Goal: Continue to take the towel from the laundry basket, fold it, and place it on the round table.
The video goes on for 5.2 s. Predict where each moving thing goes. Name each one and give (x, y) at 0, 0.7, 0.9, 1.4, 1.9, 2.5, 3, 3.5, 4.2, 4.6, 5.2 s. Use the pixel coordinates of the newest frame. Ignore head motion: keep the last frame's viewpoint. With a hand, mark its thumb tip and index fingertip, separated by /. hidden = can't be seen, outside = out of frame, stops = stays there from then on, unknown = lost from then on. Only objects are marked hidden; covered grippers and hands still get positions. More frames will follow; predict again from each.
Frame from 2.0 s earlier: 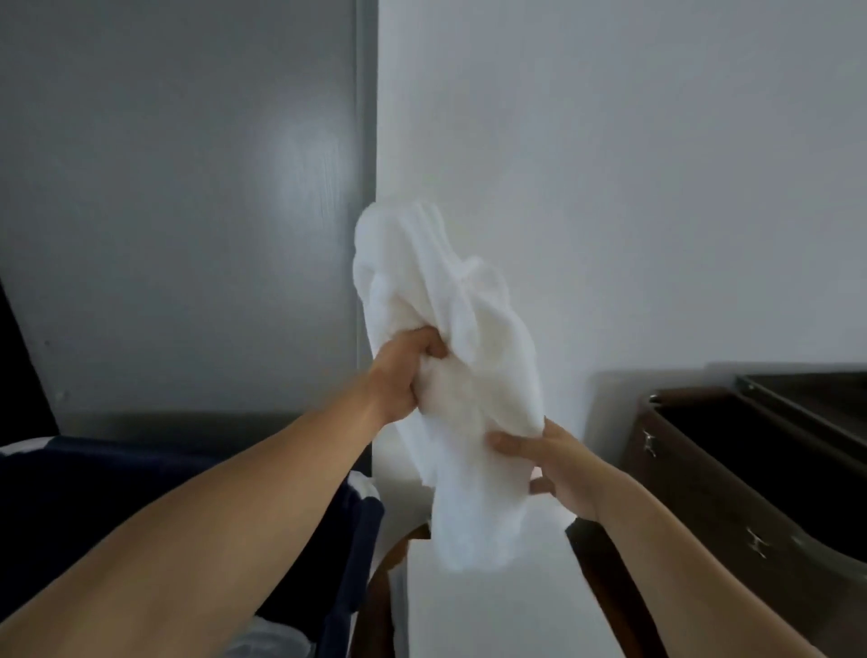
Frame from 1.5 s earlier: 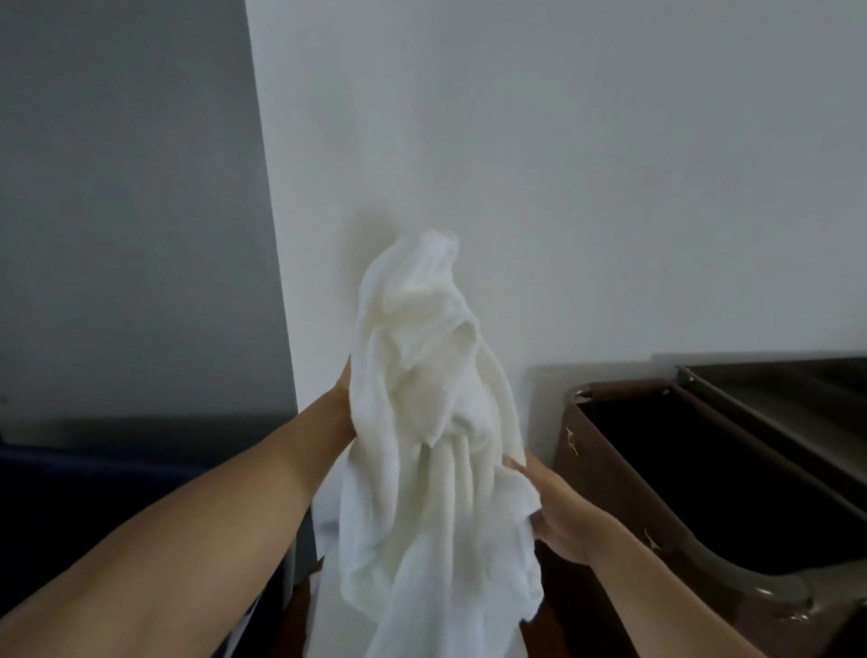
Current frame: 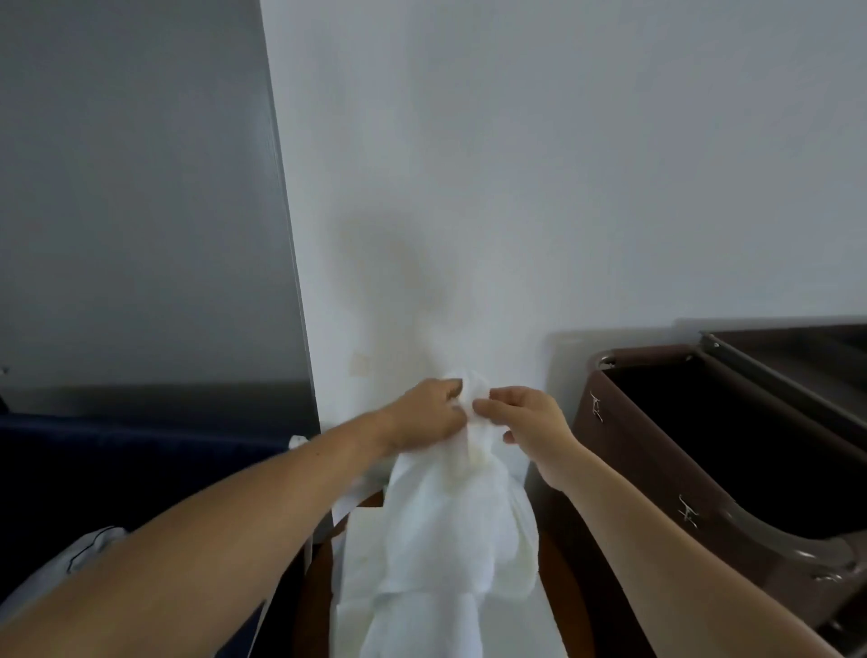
white towel: (451, 522) (464, 522) (467, 533) (468, 580) (415, 596) (465, 574) (467, 573) (454, 568) (459, 563) (456, 553) (455, 563)
left hand: (457, 416)/(482, 407) (419, 409)/(425, 407) (418, 426)/(420, 433) (409, 466)/(412, 465) (376, 484)/(387, 491) (471, 474)/(469, 467) (456, 443)/(464, 442) (474, 454)/(476, 417) (460, 485)/(467, 442) (430, 406)/(430, 422) (468, 430)/(462, 438)
right hand: (476, 409)/(477, 402) (525, 391)/(531, 392) (538, 423)/(538, 420) (385, 594)/(388, 565) (442, 521)/(427, 527) (513, 445)/(516, 435) (479, 464)/(471, 463) (456, 459)/(458, 450) (486, 448)/(500, 463) (480, 431)/(484, 456) (460, 413)/(474, 417)

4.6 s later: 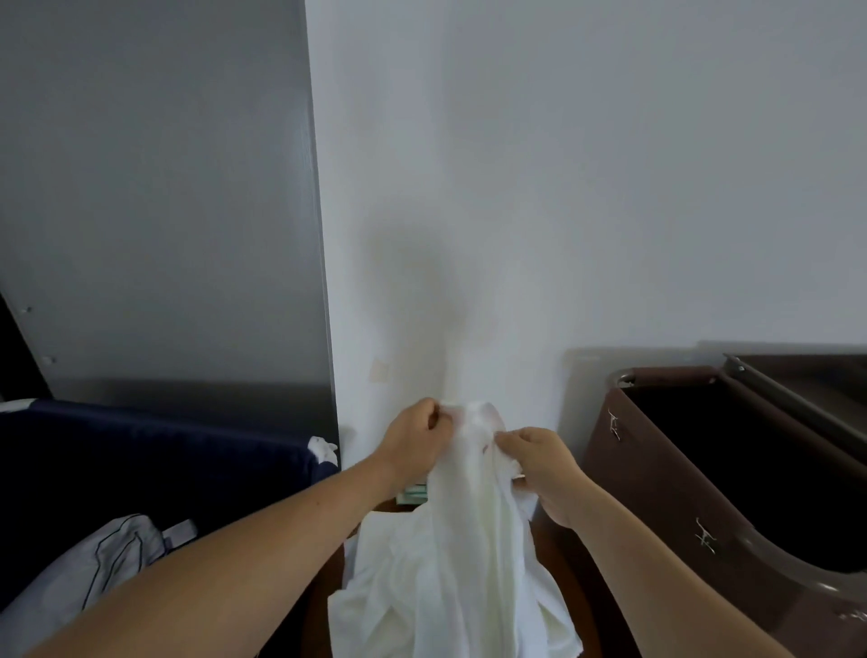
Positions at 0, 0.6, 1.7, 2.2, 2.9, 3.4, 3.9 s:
white towel: (467, 556) (466, 566) (433, 654) (436, 655) (441, 653) (446, 527) (448, 482)
left hand: (448, 411)/(447, 427) (484, 436)/(478, 444) (422, 517)/(441, 525) (428, 517)/(447, 517) (435, 513)/(444, 526) (429, 319)/(431, 329) (469, 258)/(475, 269)
right hand: (495, 439)/(499, 464) (477, 420)/(490, 425) (442, 527)/(427, 527) (440, 510)/(446, 515) (434, 515)/(440, 512) (465, 467)/(465, 459) (480, 418)/(481, 368)

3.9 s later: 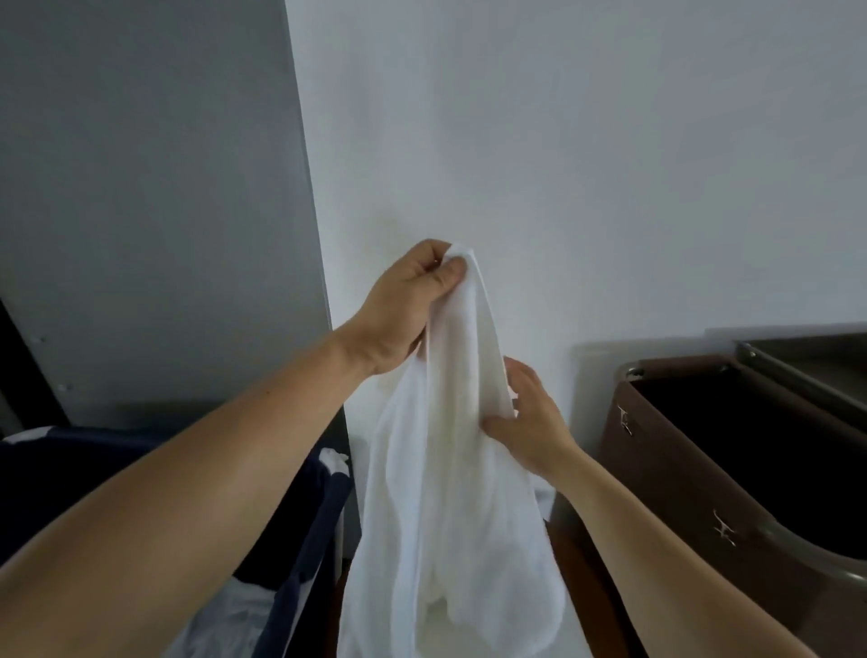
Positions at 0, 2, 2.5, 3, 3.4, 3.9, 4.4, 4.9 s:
white towel: (454, 488) (494, 384) (456, 427) (476, 479) (470, 494) (467, 486) (458, 481) (472, 505)
right hand: (483, 422)/(481, 372) (526, 364)/(520, 322) (574, 444)/(566, 461) (525, 392)/(529, 364) (492, 380)/(508, 380) (489, 388)/(488, 403) (513, 427)/(519, 442) (502, 390)/(507, 397)

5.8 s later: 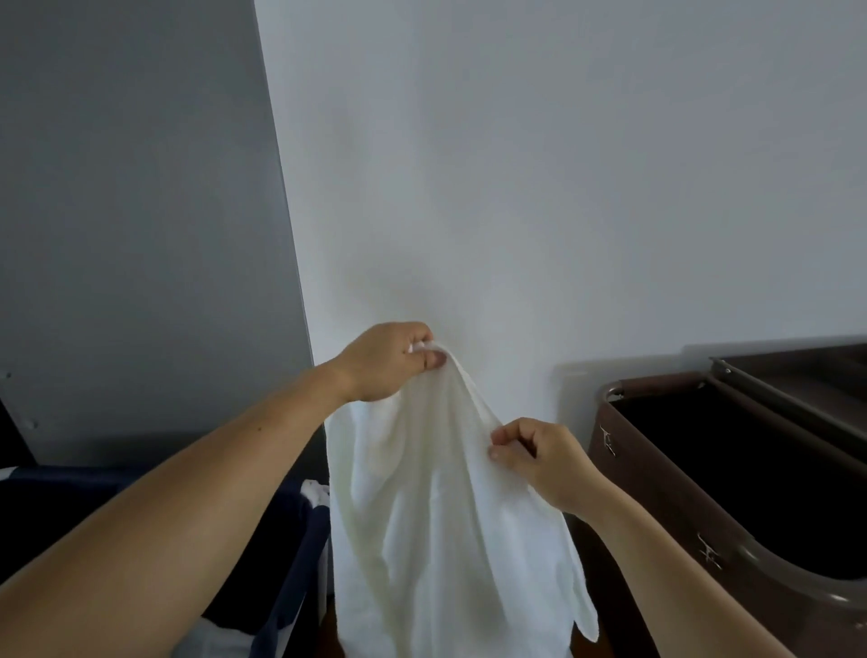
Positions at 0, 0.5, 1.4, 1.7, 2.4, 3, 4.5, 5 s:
white towel: (447, 516) (448, 518) (452, 551) (456, 590) (427, 547) (429, 555) (442, 543) (445, 561)
left hand: (445, 354)/(428, 362) (426, 324)/(409, 338) (353, 406)/(348, 398) (516, 495)/(513, 466) (409, 396)/(403, 408) (406, 427)/(397, 436) (423, 411)/(413, 420) (390, 382)/(376, 399)
right hand: (490, 453)/(491, 447) (500, 449)/(539, 472) (568, 462)/(561, 453) (494, 474)/(495, 458) (560, 458)/(570, 479) (599, 398)/(587, 421) (556, 429)/(556, 465) (569, 404)/(573, 433)

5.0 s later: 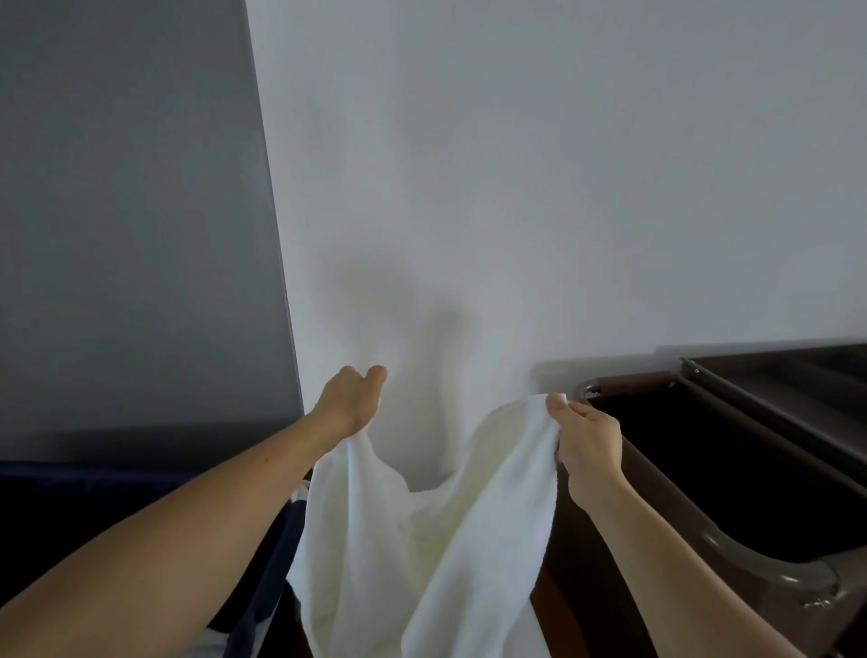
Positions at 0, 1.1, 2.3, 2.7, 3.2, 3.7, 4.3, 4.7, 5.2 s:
white towel: (427, 549) (433, 590) (441, 433) (424, 482) (428, 471) (415, 500) (432, 529) (434, 543) (447, 515)
left hand: (375, 374)/(361, 391) (470, 420)/(452, 440) (399, 233)/(397, 238) (420, 299)/(420, 298) (376, 284)/(350, 285) (320, 328)/(306, 331) (417, 360)/(422, 358) (443, 386)/(448, 384) (392, 372)/(397, 372)
right hand: (549, 398)/(552, 426) (477, 423)/(466, 460) (463, 390)/(475, 353) (435, 462)/(446, 456) (485, 567)/(484, 523) (503, 463)/(548, 472) (462, 427)/(465, 426) (452, 463)/(443, 468) (525, 404)/(512, 405)

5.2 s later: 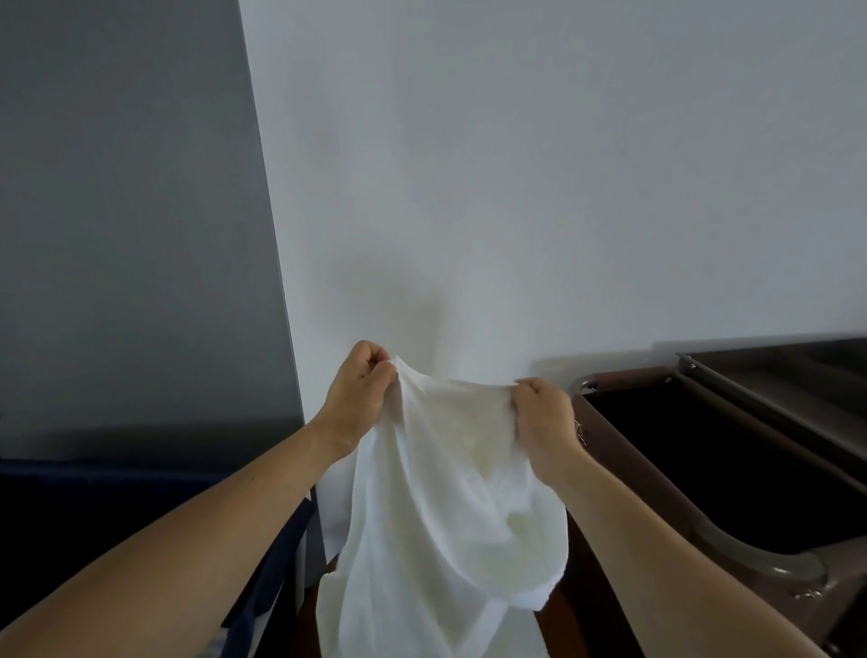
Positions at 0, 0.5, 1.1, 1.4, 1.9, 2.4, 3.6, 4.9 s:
white towel: (440, 509) (421, 510) (416, 507) (421, 514) (409, 507) (416, 509) (427, 507) (440, 520)
left hand: (385, 368)/(390, 368) (368, 341)/(369, 342) (385, 333)/(389, 332) (391, 354)/(397, 351) (367, 343)/(372, 337) (377, 337)/(384, 334) (380, 339)/(390, 331) (421, 360)/(429, 355)
right hand: (518, 399)/(505, 400) (540, 475)/(536, 481) (517, 481)/(523, 491) (496, 448)/(478, 428) (530, 488)/(537, 504) (538, 517)/(533, 520) (505, 545)/(487, 540) (475, 490)/(466, 513)

